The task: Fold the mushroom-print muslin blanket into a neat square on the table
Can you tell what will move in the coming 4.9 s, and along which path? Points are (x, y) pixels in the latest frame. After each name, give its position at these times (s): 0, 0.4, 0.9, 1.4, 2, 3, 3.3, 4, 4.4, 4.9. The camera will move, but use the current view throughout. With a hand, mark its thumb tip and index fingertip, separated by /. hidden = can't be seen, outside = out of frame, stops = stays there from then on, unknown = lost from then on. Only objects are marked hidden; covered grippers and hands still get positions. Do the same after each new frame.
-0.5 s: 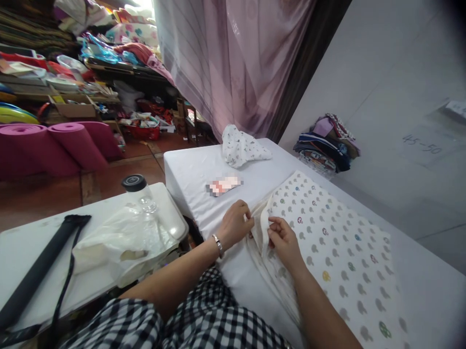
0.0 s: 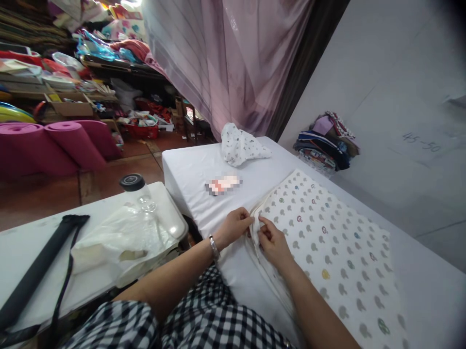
mushroom-print muslin blanket: (330, 254) (330, 255) (330, 255) (316, 244) (299, 228) stops
left hand: (255, 218)/(250, 222) (252, 220)/(250, 219) (250, 226)/(253, 222) (254, 234)/(257, 232) (249, 225)/(257, 215) (252, 224)/(250, 231) (252, 224)/(249, 232) (252, 222)/(246, 234) (251, 221)/(247, 231) (249, 222)/(249, 224)
right hand: (260, 233)/(257, 219) (261, 232)/(255, 221) (266, 229)/(259, 222) (276, 194)/(278, 197) (276, 192)/(274, 188) (281, 192)/(278, 193) (276, 191)/(272, 191) (279, 194)/(280, 195) (275, 193)/(275, 193) (276, 194)/(273, 192)

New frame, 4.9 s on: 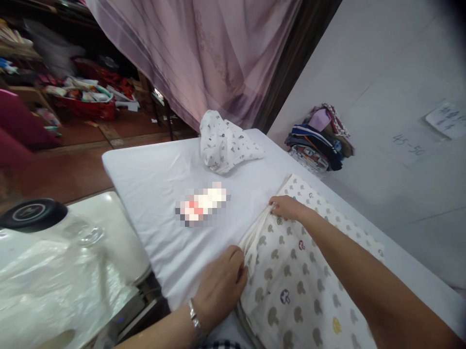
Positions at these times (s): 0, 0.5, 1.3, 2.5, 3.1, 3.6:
mushroom-print muslin blanket: (309, 269) (312, 270) (311, 273) (322, 279) (319, 277) (322, 281)
left hand: (243, 268)/(243, 270) (245, 275)/(254, 263) (246, 277)/(256, 266) (261, 231)/(261, 232) (272, 236)/(262, 232) (266, 237)/(259, 234)
right hand: (274, 212)/(270, 208) (280, 213)/(276, 211) (268, 210)/(273, 217) (269, 222)/(274, 221) (266, 220)/(267, 223) (275, 241)/(265, 240)

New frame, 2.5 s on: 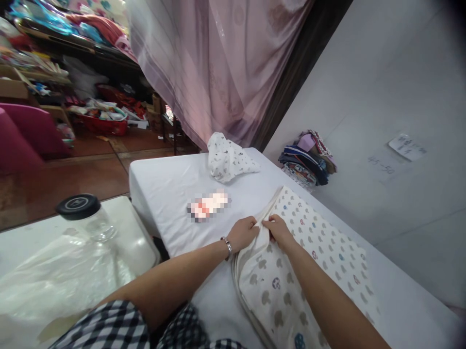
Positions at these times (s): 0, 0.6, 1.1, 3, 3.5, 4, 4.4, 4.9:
mushroom-print muslin blanket: (306, 267) (303, 263) (305, 263) (286, 262) (294, 258) (302, 258) (304, 263) (300, 261)
right hand: (263, 222)/(268, 222) (261, 220)/(262, 223) (267, 232)/(260, 234) (319, 222)/(323, 220) (338, 238)/(340, 236) unknown

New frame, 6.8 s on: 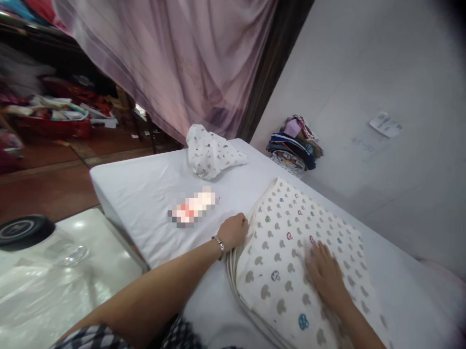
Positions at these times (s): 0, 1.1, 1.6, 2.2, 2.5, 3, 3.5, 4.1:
left hand: (245, 221)/(244, 225) (245, 221)/(243, 225) (256, 229)/(246, 230) (246, 230)/(246, 228) (243, 232)/(243, 230) (243, 231)/(244, 229) (245, 233)/(244, 231) (247, 234)/(245, 232)
right hand: (309, 260)/(312, 244) (346, 269)/(348, 260) (287, 232)/(282, 233) (256, 215)/(258, 219) (258, 213)/(256, 215) (265, 211)/(259, 206) (263, 209)/(261, 211) (263, 210)/(260, 211)

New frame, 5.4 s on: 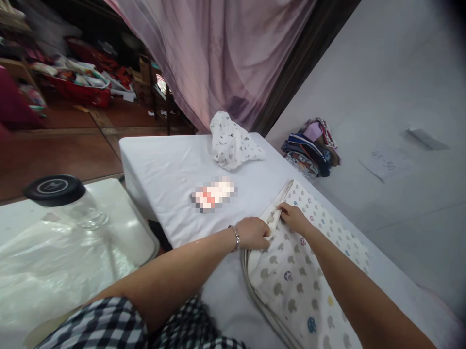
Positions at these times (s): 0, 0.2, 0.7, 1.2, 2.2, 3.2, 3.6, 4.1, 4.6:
left hand: (268, 245)/(261, 243) (265, 242)/(260, 242) (257, 235)/(253, 236) (266, 229)/(257, 225) (267, 232)/(267, 224) (266, 226)/(257, 225) (257, 221)/(255, 224) (259, 219)/(257, 223) (269, 224)/(257, 226)
right hand: (282, 213)/(277, 211) (282, 213)/(276, 211) (277, 208)/(268, 206) (278, 210)/(276, 211) (283, 212)/(277, 211) (282, 216)/(272, 214) (278, 221)/(267, 220) (272, 218)/(260, 217) (266, 220)/(258, 215)

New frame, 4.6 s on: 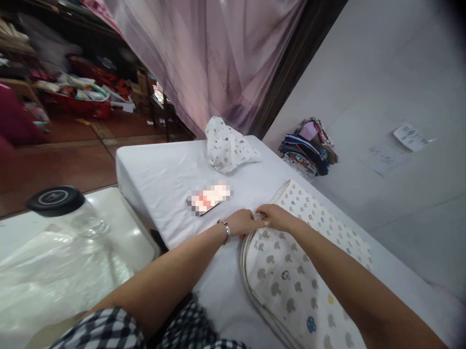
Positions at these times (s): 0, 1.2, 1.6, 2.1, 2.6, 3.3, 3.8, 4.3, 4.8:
mushroom-print muslin blanket: (307, 262) (326, 271) (318, 269) (315, 266) (316, 268) (318, 269) (317, 272) (316, 274) (324, 278)
left hand: (265, 224)/(254, 228) (250, 226)/(249, 226) (251, 225)/(250, 226) (252, 227)/(253, 221) (247, 240)/(252, 222) (249, 236)/(252, 221) unknown
right hand: (263, 221)/(255, 216) (271, 257)/(272, 235) (314, 308)/(317, 281) (351, 348)/(347, 326) (358, 348)/(361, 327) outside/(363, 335) unknown

